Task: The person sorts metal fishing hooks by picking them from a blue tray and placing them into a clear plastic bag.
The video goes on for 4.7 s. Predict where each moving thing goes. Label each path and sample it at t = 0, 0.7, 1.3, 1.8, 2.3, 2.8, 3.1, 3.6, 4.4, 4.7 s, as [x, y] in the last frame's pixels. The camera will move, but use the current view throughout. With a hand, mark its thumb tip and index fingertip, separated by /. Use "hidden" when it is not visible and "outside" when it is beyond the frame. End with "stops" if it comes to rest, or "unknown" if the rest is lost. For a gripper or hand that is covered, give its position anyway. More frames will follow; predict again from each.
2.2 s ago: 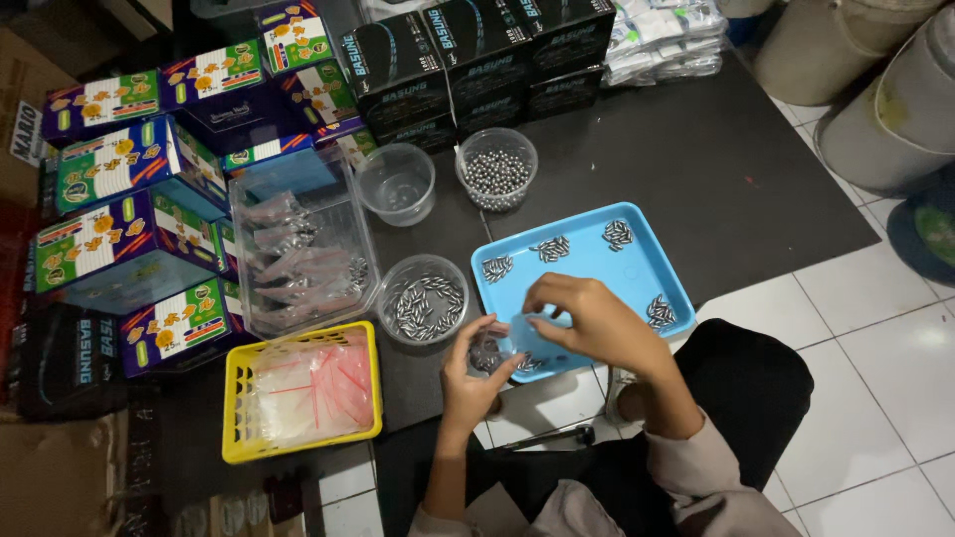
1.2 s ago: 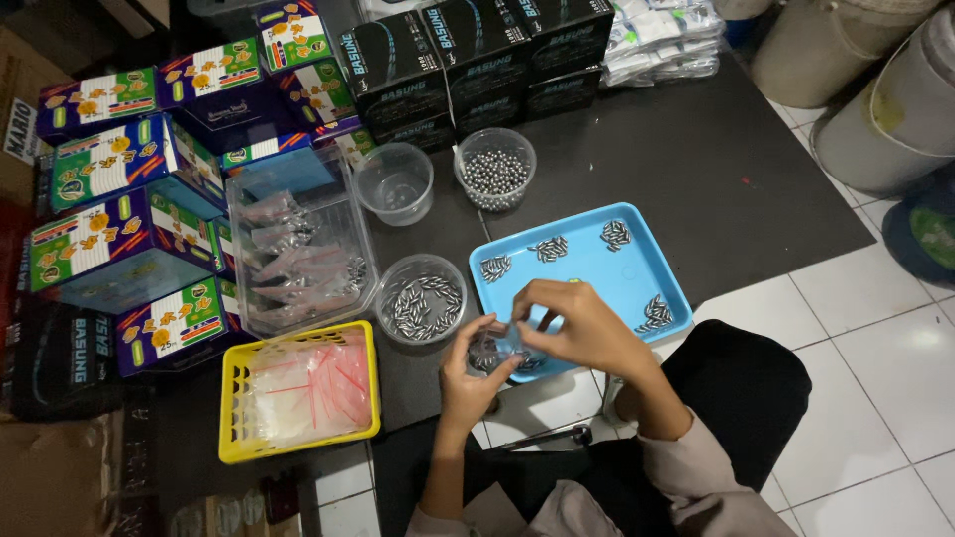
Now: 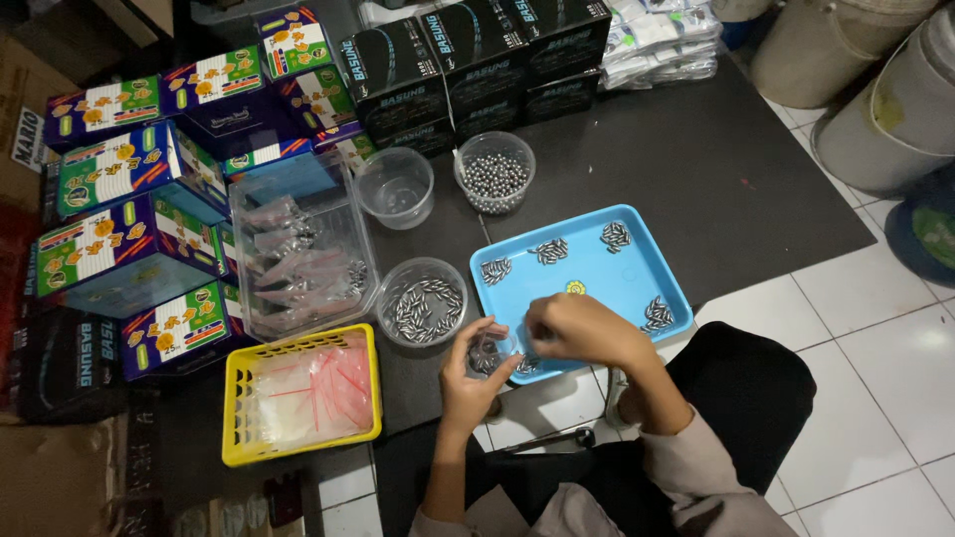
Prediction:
right hand: [536, 346]/[539, 341] [541, 348]/[541, 344] [529, 342]/[529, 339] [537, 317]/[530, 315] [523, 366]/[534, 360] [525, 326]/[523, 322] [517, 329]/[513, 320] [527, 364]/[540, 359] [537, 337]/[539, 331] [543, 369]/[537, 361]

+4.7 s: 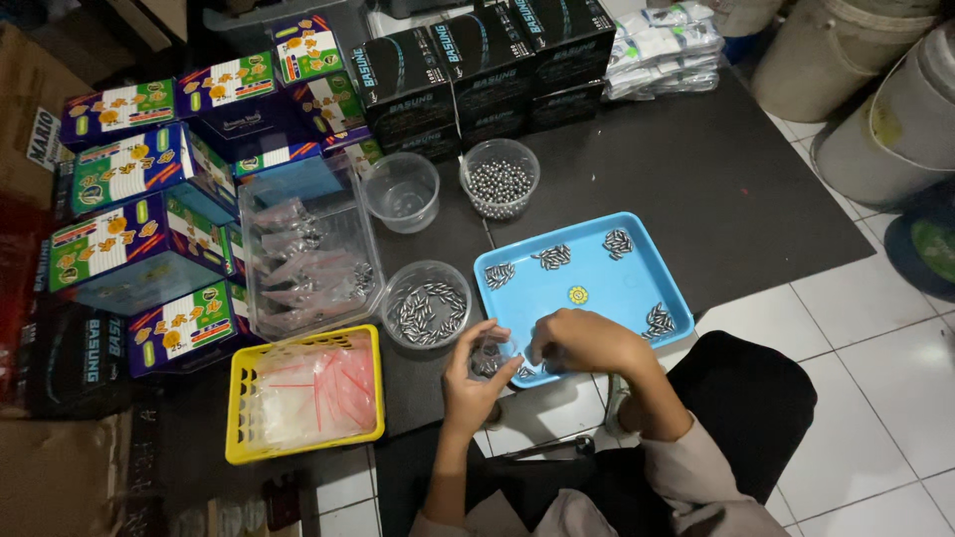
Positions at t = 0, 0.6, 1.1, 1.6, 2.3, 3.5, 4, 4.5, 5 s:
right hand: [545, 370]/[539, 363] [515, 337]/[511, 340] [526, 358]/[519, 352] [530, 326]/[529, 323] [527, 364]/[522, 357] [531, 370]/[530, 361] [524, 338]/[518, 338] [531, 331]/[530, 329] [517, 358]/[527, 350]

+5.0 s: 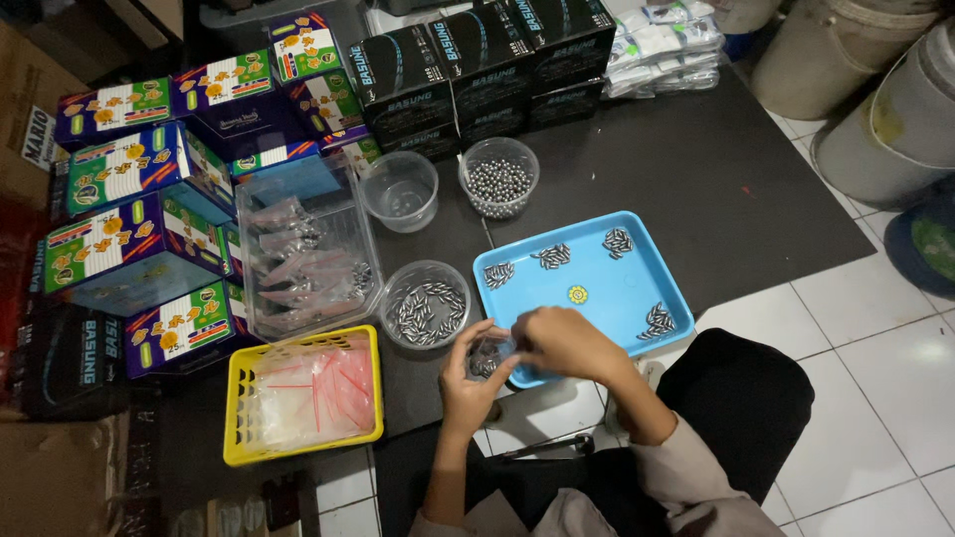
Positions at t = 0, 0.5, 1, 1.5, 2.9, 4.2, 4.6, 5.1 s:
small clear zip bag: [486, 357] [486, 358] [487, 359] [487, 358] [487, 357] [550, 351] [551, 348] [557, 359]
left hand: [518, 357]/[490, 322] [519, 357]/[491, 322] [518, 358]/[490, 322] [518, 358]/[491, 321] [520, 359]/[490, 322] [560, 324]/[543, 315] [570, 358]/[550, 306] [542, 353]/[550, 354]
right hand: [516, 359]/[526, 350] [518, 324]/[515, 325] [528, 372]/[542, 368] [515, 332]/[519, 329] [538, 333]/[538, 333] [569, 360]/[570, 341] [576, 339]/[565, 341] [566, 374]/[568, 355]

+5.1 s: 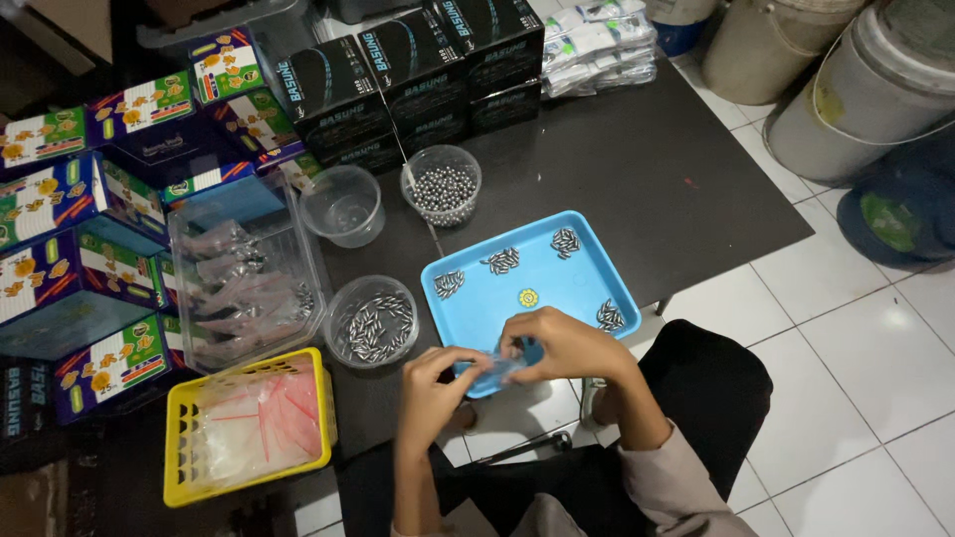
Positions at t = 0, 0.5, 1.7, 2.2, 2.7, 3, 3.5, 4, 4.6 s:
small clear zip bag: [497, 370] [498, 364] [502, 366] [497, 363] [491, 369] [420, 376] [226, 250] [241, 248] [264, 290]
left hand: [482, 365]/[489, 366] [488, 357]/[489, 360] [499, 356]/[497, 360] [491, 355]/[498, 354] [466, 371]/[477, 360] [399, 370]/[400, 374] [248, 286]/[245, 273] [268, 291]/[260, 288] [252, 296]/[244, 267]
right hand: [507, 385]/[508, 365] [512, 356]/[510, 353] [504, 354]/[506, 360] [504, 349]/[509, 356] [502, 358]/[515, 361] [431, 365]/[441, 368] [149, 224]/[160, 220] [207, 215]/[207, 210] [265, 288]/[255, 282]

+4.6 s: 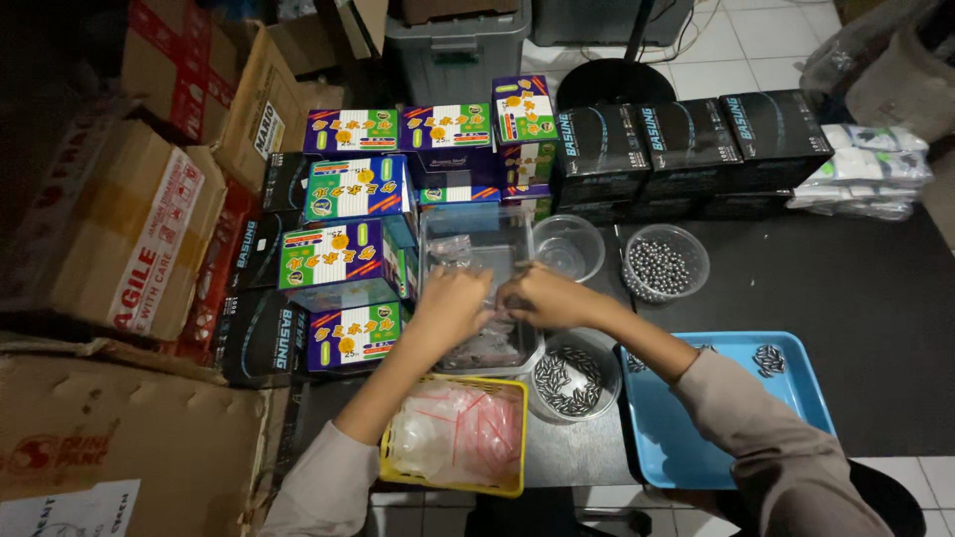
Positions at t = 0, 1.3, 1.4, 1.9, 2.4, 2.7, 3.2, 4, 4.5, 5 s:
small clear zip bag: [495, 310] [481, 327] stops
small clear zip bag: hidden [456, 452] [462, 456] [677, 472] [761, 464] [731, 450] [728, 477] [696, 469] [643, 464] [638, 459]
left hand: [488, 314]/[486, 285] [460, 469]/[460, 472] [472, 466]/[471, 466] [681, 459]/[668, 449] [790, 486]/[771, 407] [744, 439]/[753, 411] [740, 484]/[744, 478] [707, 477]/[710, 461] [680, 471]/[660, 457] [667, 467]/[655, 441]
right hand: [510, 316]/[501, 306] [583, 521]/[568, 506] [597, 525]/[586, 512] [697, 496]/[689, 461] [785, 461]/[770, 433] [742, 451]/[746, 453] [753, 488]/[738, 482] [720, 523]/[696, 484] [679, 384]/[656, 348] [647, 382]/[636, 357]

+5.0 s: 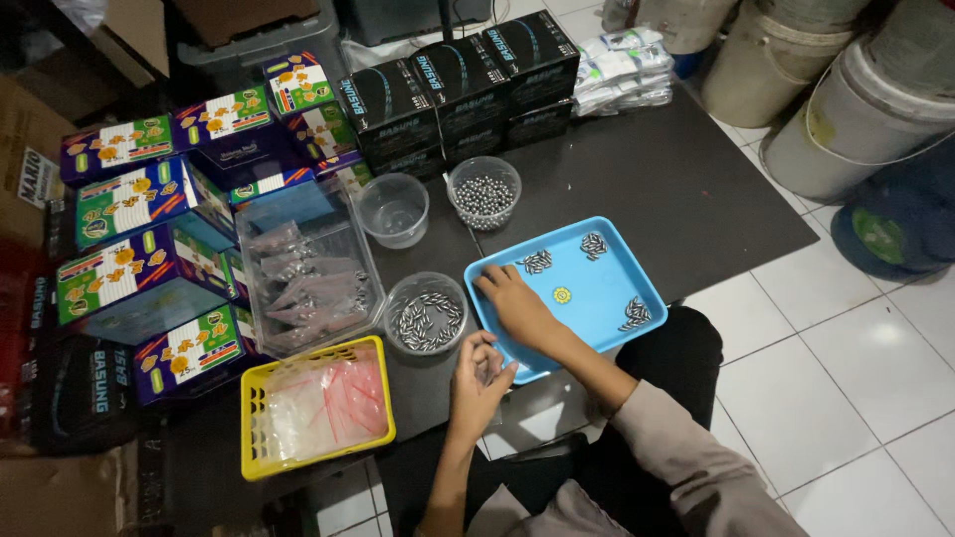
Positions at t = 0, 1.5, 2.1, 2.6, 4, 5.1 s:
small clear zip bag: [488, 365] [481, 352] [476, 349] [482, 358] [477, 353] [485, 355]
bunch of small metal fishing pieces: [485, 285] hidden [515, 343] stops
left hand: [514, 362]/[498, 344] [499, 368]/[488, 316] [500, 357]/[484, 311] [508, 365]/[475, 331] [483, 363]/[467, 329] [499, 359]/[469, 314]
right hand: [492, 301]/[476, 283] [487, 376]/[490, 370] [521, 337]/[498, 347] [525, 339]/[532, 335] [493, 352]/[474, 359] [503, 326]/[509, 324]

